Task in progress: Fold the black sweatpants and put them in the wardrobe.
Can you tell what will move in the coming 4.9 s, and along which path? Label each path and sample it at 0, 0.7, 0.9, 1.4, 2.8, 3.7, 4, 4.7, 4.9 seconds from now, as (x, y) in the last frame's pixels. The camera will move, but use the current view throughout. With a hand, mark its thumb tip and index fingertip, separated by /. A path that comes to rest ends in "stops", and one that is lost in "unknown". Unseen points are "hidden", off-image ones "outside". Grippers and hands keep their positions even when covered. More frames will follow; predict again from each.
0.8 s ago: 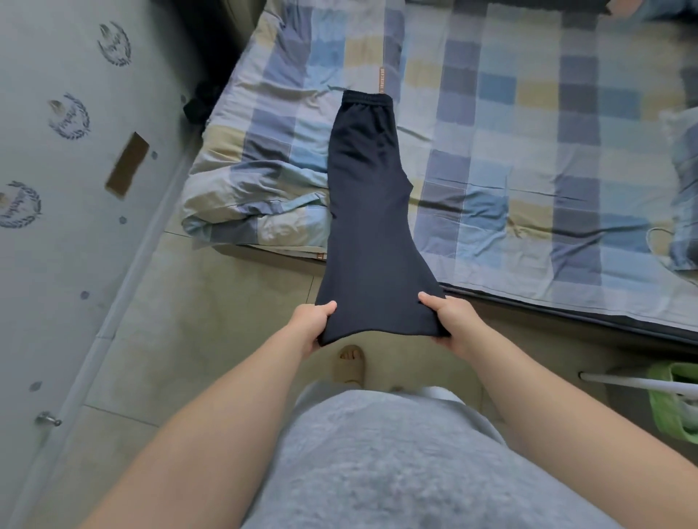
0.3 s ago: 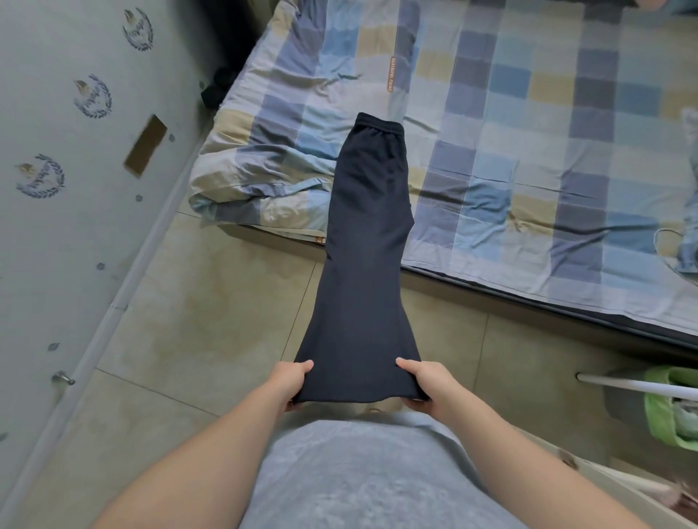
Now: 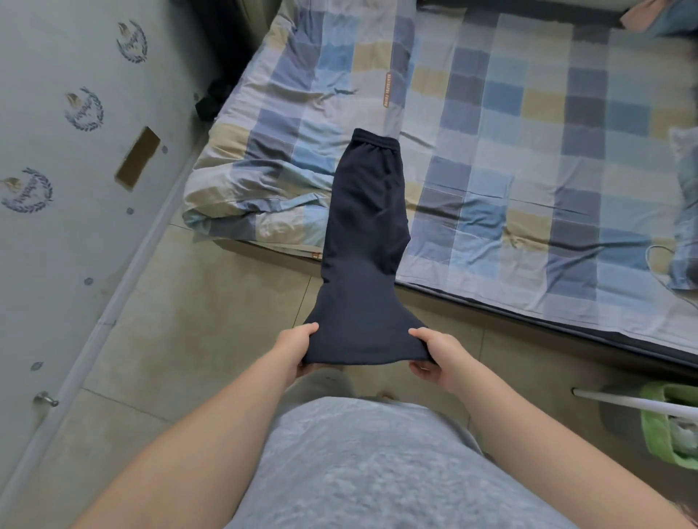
black sweatpants: (363, 256) (362, 162) (366, 161) (373, 179) (370, 193) (377, 167) (382, 159) (382, 174) (382, 177)
left hand: (317, 328)/(316, 333) (337, 144)/(338, 154) (345, 125)/(347, 129) (357, 134)/(362, 148) (339, 235)/(339, 238) (343, 178)/(339, 181) (358, 136)/(358, 144) (370, 176)/(346, 157) (370, 175)/(354, 165)
right hand: (407, 334)/(410, 338) (415, 144)/(412, 148) (414, 129)/(411, 132) (410, 140)/(403, 155) (392, 253)/(389, 253) (424, 197)/(414, 194) (425, 165)/(424, 159) (394, 191)/(412, 179) (396, 187)/(411, 187)

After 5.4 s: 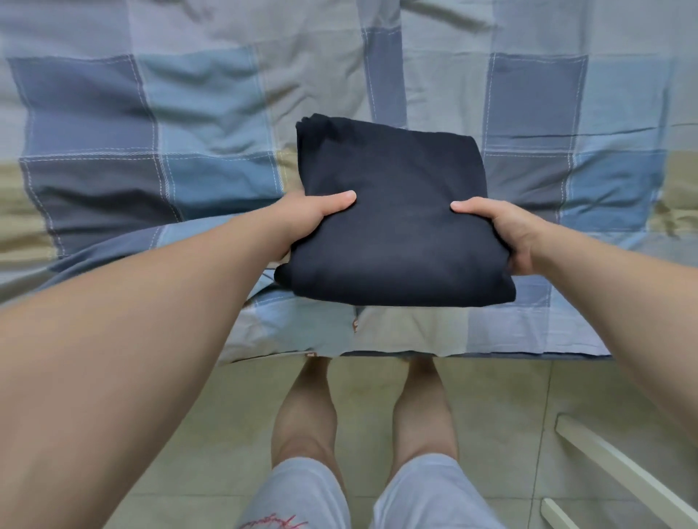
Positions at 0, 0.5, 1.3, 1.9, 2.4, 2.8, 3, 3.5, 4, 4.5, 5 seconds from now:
black sweatpants: (396, 215) (362, 391) outside outside outside outside outside outside outside outside outside
left hand: (356, 199)/(345, 204) (310, 382)/(293, 384) outside outside outside outside outside outside outside outside outside
right hand: (451, 213)/(440, 225) (436, 410)/(425, 415) outside outside outside outside outside outside outside outside outside

